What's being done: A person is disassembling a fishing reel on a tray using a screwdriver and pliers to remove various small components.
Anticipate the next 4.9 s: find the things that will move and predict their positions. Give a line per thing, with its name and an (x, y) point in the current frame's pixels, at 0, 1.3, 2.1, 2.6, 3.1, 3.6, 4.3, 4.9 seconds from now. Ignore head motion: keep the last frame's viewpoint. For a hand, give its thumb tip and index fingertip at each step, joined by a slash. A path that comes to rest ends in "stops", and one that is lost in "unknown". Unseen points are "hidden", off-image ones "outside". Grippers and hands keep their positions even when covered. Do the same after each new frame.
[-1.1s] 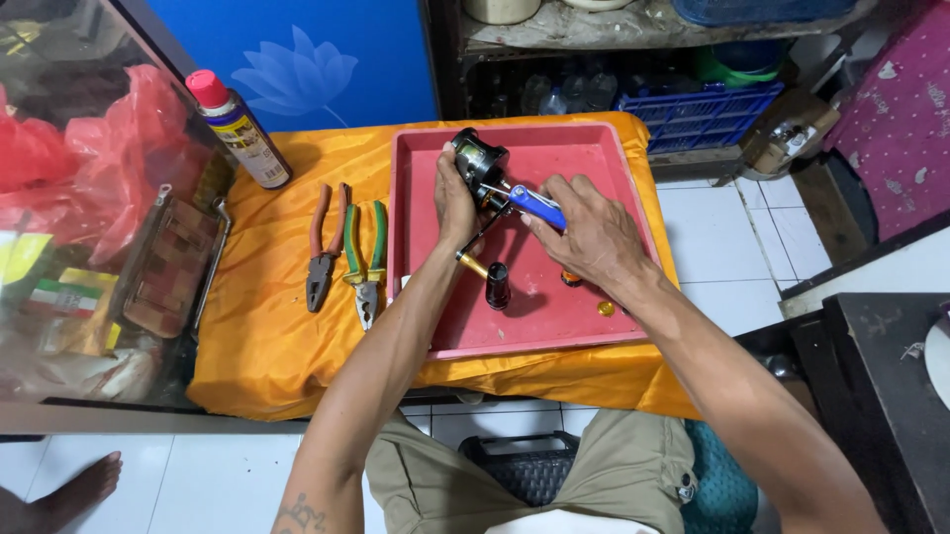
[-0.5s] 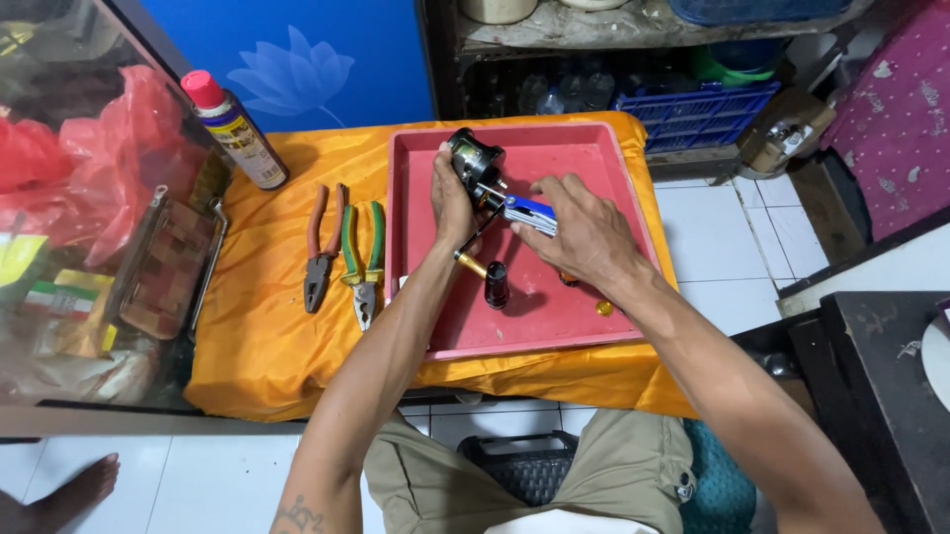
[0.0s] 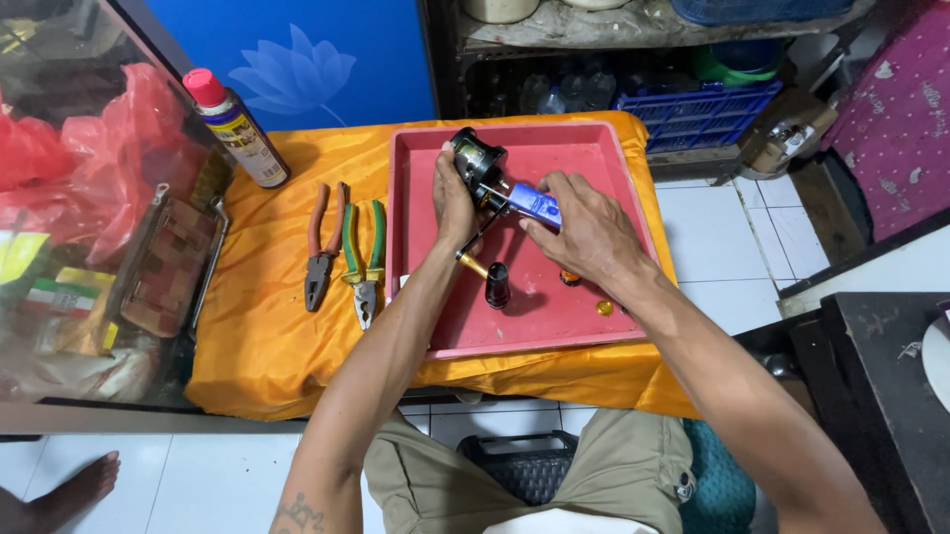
right hand: (528, 227)/(539, 191) (526, 223)/(537, 208) (532, 220)/(547, 198) (515, 228)/(526, 210) (524, 224)/(539, 208) (522, 212)/(535, 193) (524, 222)/(540, 207) (534, 228)/(534, 185)

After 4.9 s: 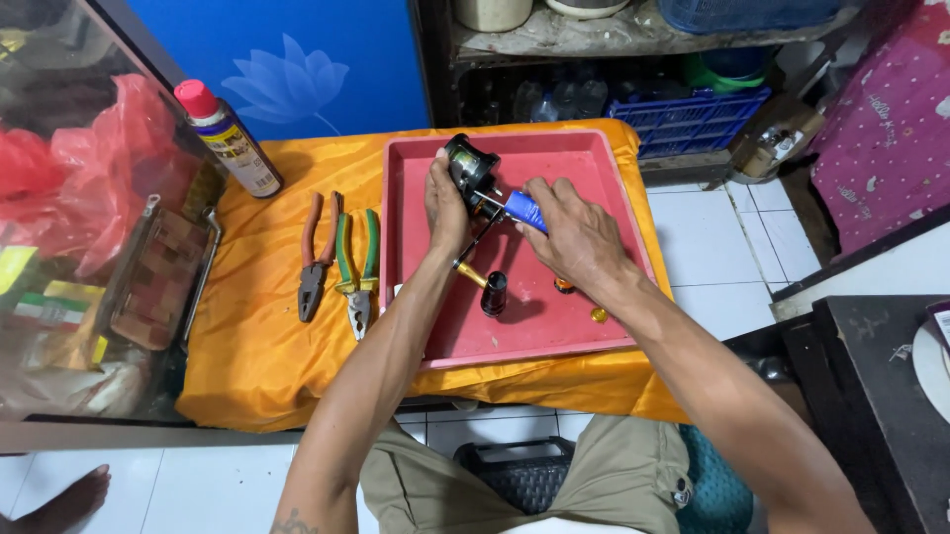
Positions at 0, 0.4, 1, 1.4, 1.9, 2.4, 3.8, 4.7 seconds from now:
black fishing reel with gold crank: (472, 172) (467, 173) (474, 175) (477, 175) (480, 176) (479, 172) (420, 161) (435, 167)
blue multi-tool screwdriver: (522, 209) (577, 178) (552, 179) (589, 197) stops
red translucent-handled screwdriver: hidden (590, 236) (590, 236) (590, 236) (590, 236) (590, 236) (590, 236) (524, 200)
left hand: (438, 152)/(446, 160) (439, 143)/(451, 152) (442, 147)/(454, 165) (454, 157)/(457, 169) (458, 158)/(453, 167) (460, 156)/(453, 165) (370, 137)/(431, 153) (389, 147)/(444, 145)
right hand: (526, 235)/(526, 193) (575, 199)/(585, 168) (531, 184)/(534, 159) (490, 198)/(492, 181) (493, 198)/(500, 177) (500, 198)/(505, 173) (506, 188)/(497, 180) (528, 225)/(524, 220)

